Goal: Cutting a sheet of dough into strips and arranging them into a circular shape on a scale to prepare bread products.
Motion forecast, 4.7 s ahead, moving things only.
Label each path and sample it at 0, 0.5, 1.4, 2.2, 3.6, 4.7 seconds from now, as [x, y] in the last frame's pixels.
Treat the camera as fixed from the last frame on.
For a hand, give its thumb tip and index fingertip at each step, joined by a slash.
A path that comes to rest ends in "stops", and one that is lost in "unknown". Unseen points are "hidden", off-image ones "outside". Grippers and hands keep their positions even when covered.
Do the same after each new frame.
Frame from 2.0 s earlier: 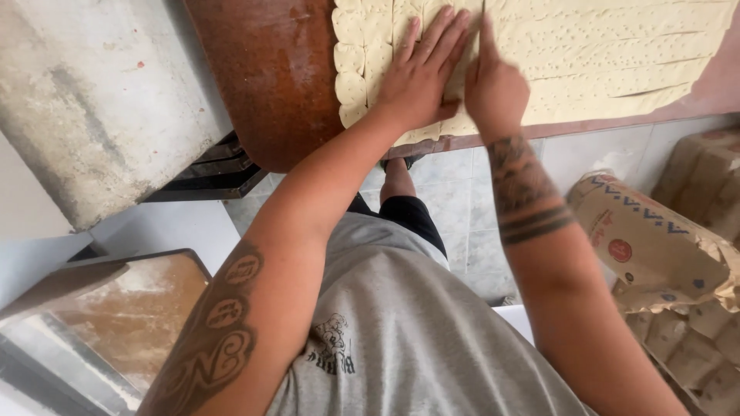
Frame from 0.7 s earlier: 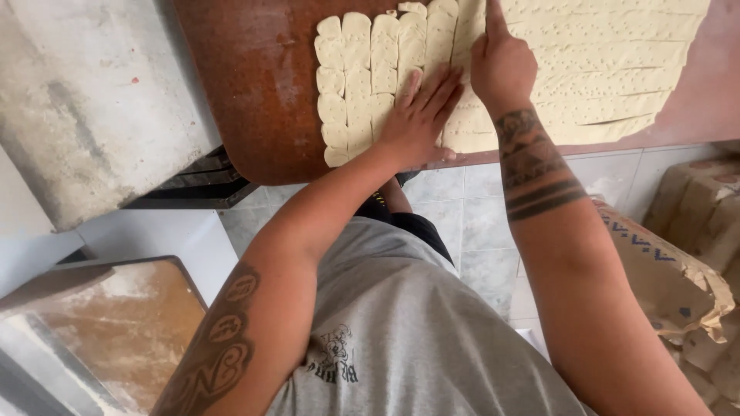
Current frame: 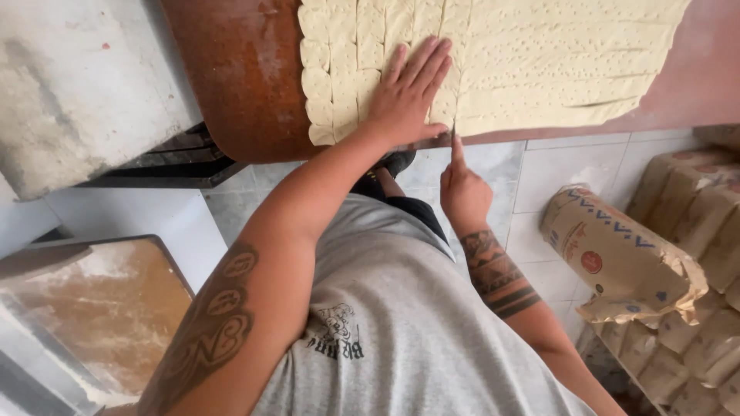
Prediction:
black-handled knife: [454, 133] [503, 79] [480, 88] hidden hidden [565, 126]
left hand: [447, 130]/[452, 54] [470, 143]/[485, 73] [469, 131]/[480, 80] [504, 64]/outside [520, 66]/outside [531, 110]/[547, 58]
right hand: [448, 170]/[457, 138] [496, 115]/[508, 78] [470, 131]/[482, 94] outside outside [552, 160]/[570, 131]

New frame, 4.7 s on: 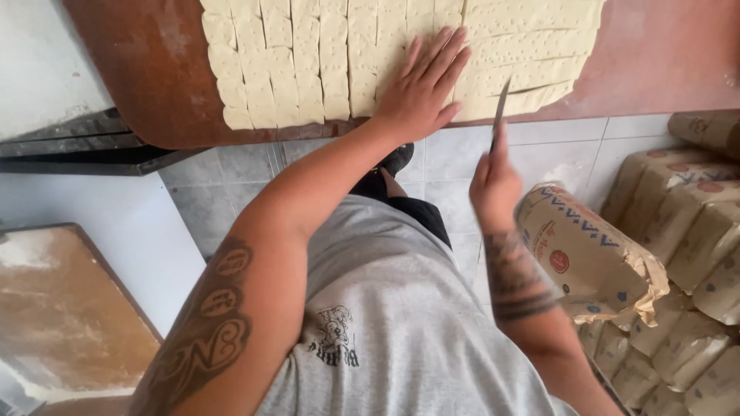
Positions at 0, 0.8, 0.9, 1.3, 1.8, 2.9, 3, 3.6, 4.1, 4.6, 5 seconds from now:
black-handled knife: [498, 121] [484, 80] [484, 78] [471, 186] hidden [505, 89] [504, 97] [488, 174] [558, 156] outside [553, 5]
left hand: [462, 103]/[470, 48] [481, 75]/[492, 22] [472, 123]/[485, 69] [477, 113]/[485, 62] [508, 22]/outside [495, 108]/[508, 54] [495, 108]/[507, 54] [495, 103]/[510, 54] [539, 112]/[567, 56] [552, 15]/outside [554, 5]/outside
right hand: [487, 157]/[502, 126] [475, 120]/[486, 85] [473, 121]/[487, 82] [470, 211]/[477, 183] outside [493, 129]/[508, 93] [492, 139]/[506, 104] [486, 204]/[493, 174] [545, 178]/[566, 154] [569, 6]/outside [547, 48]/[559, 7]

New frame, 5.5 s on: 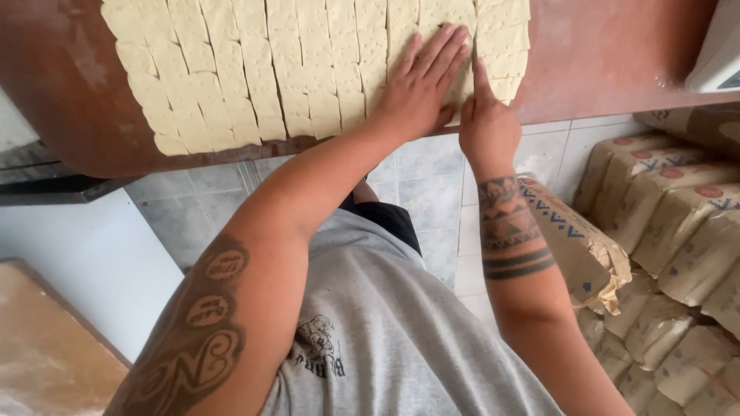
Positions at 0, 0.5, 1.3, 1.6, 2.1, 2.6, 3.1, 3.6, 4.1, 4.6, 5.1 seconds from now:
black-handled knife: [475, 55] [466, 106] [454, 144] [481, 182] [501, 18] [493, 65] [485, 92] [482, 96] [484, 99] [481, 124] [575, 110]
left hand: [462, 105]/[467, 44] [459, 114]/[468, 66] [464, 118]/[472, 69] [471, 125]/[476, 72] [483, 73]/[498, 12] [487, 74]/[501, 11] [481, 103]/[497, 47] [482, 104]/[500, 52] [481, 106]/[500, 56] [481, 103]/[498, 57] [497, 112]/[514, 98]
right hand: [475, 103]/[478, 63] [461, 145]/[469, 111] [448, 178]/[460, 149] [476, 208]/[488, 180] [507, 58]/[511, 17] [488, 106]/[500, 70] [480, 129]/[491, 94] [474, 134]/[489, 104] [485, 134]/[492, 102] [482, 166]/[491, 132] [566, 151]/[579, 120]

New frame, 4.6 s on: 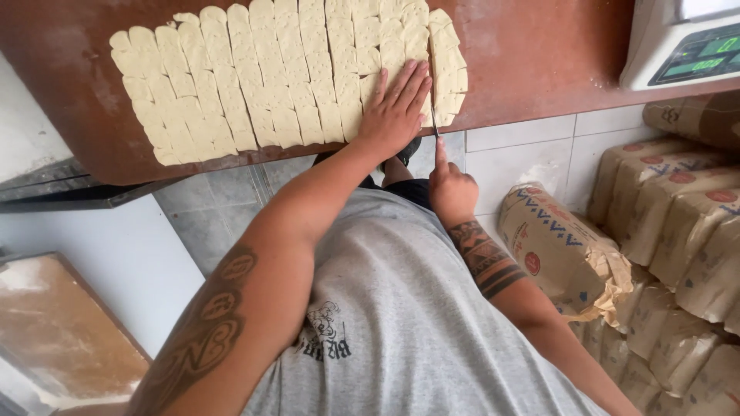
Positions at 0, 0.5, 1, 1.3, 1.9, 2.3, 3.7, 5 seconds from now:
black-handled knife: [437, 134] [519, 118] outside stops
small cut dough piece: [442, 24] [442, 24] [448, 27] [448, 27] outside [432, 4] [419, 150] [440, 39]
left hand: [424, 115]/[431, 75] [438, 123]/[452, 109] [448, 121]/[452, 118] [453, 133]/[453, 131] [446, 79]/[451, 49] [386, 146]/[382, 131] [203, 17]/[196, 14] [258, 17]/[245, 18]
right hand: [439, 172]/[442, 141] [510, 156]/[516, 127] [470, 33]/[464, 15] [450, 34]/[458, 28] outside outside [414, 131]/[412, 135] [441, 42]/[441, 46]

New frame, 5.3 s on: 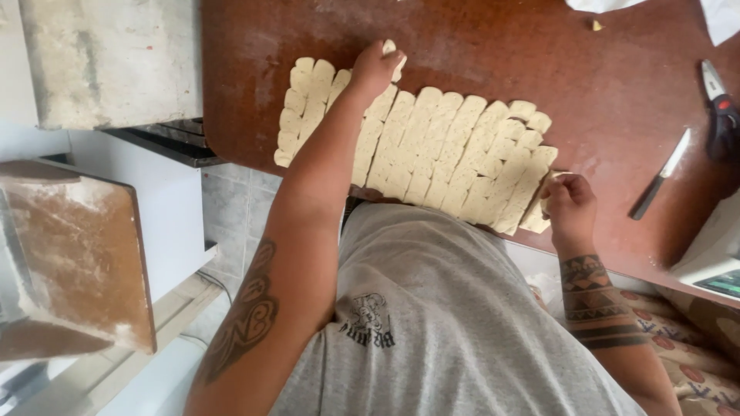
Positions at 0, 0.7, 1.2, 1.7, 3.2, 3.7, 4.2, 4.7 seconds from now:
small cut dough piece: [558, 178] [447, 202] [431, 221] [400, 146] outside outside outside outside
bunch of dough trimmings: [394, 59] [314, 46] [304, 39] [338, 51] outside outside hidden hidden
left hand: [401, 52]/[394, 59] [318, 55]/[309, 53] [303, 42]/[293, 36] [337, 61]/[344, 69] [253, 261]/[249, 245] [262, 265]/[262, 254] [257, 259]/[258, 249] [268, 261]/[270, 252]
right hand: [554, 186]/[551, 190] [446, 198]/[445, 203] [434, 205]/[432, 209] [408, 128]/[399, 130] outside outside outside outside

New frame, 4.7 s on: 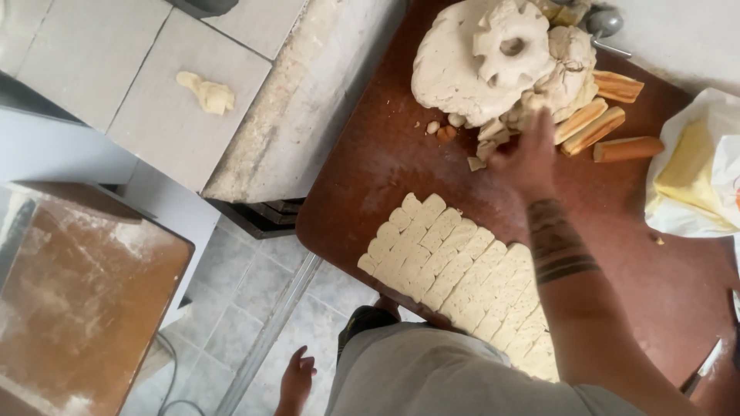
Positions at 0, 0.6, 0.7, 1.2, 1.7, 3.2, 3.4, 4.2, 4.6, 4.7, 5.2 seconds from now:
twisted dough lump: [209, 95] [209, 95] [209, 95] [209, 95] [209, 95] [583, 24] [581, 26] [576, 43] stops
left hand: [307, 360]/[305, 347] [302, 357]/[301, 345] [299, 356]/[298, 343] [303, 361]/[303, 349] [326, 296]/[328, 294] [566, 86]/[572, 61] [573, 75]/[562, 72] [393, 265]/[399, 257] [421, 292]/[423, 284] [456, 309]/[457, 301] [532, 373]/[518, 359]
right hand: [484, 147]/[533, 103] [526, 126]/[531, 111] [529, 134]/[529, 112] [508, 125]/[536, 91] [439, 247]/[470, 252] outside outside [563, 382]/[551, 378] [584, 381]/[574, 380] [594, 404]/[589, 374] outside

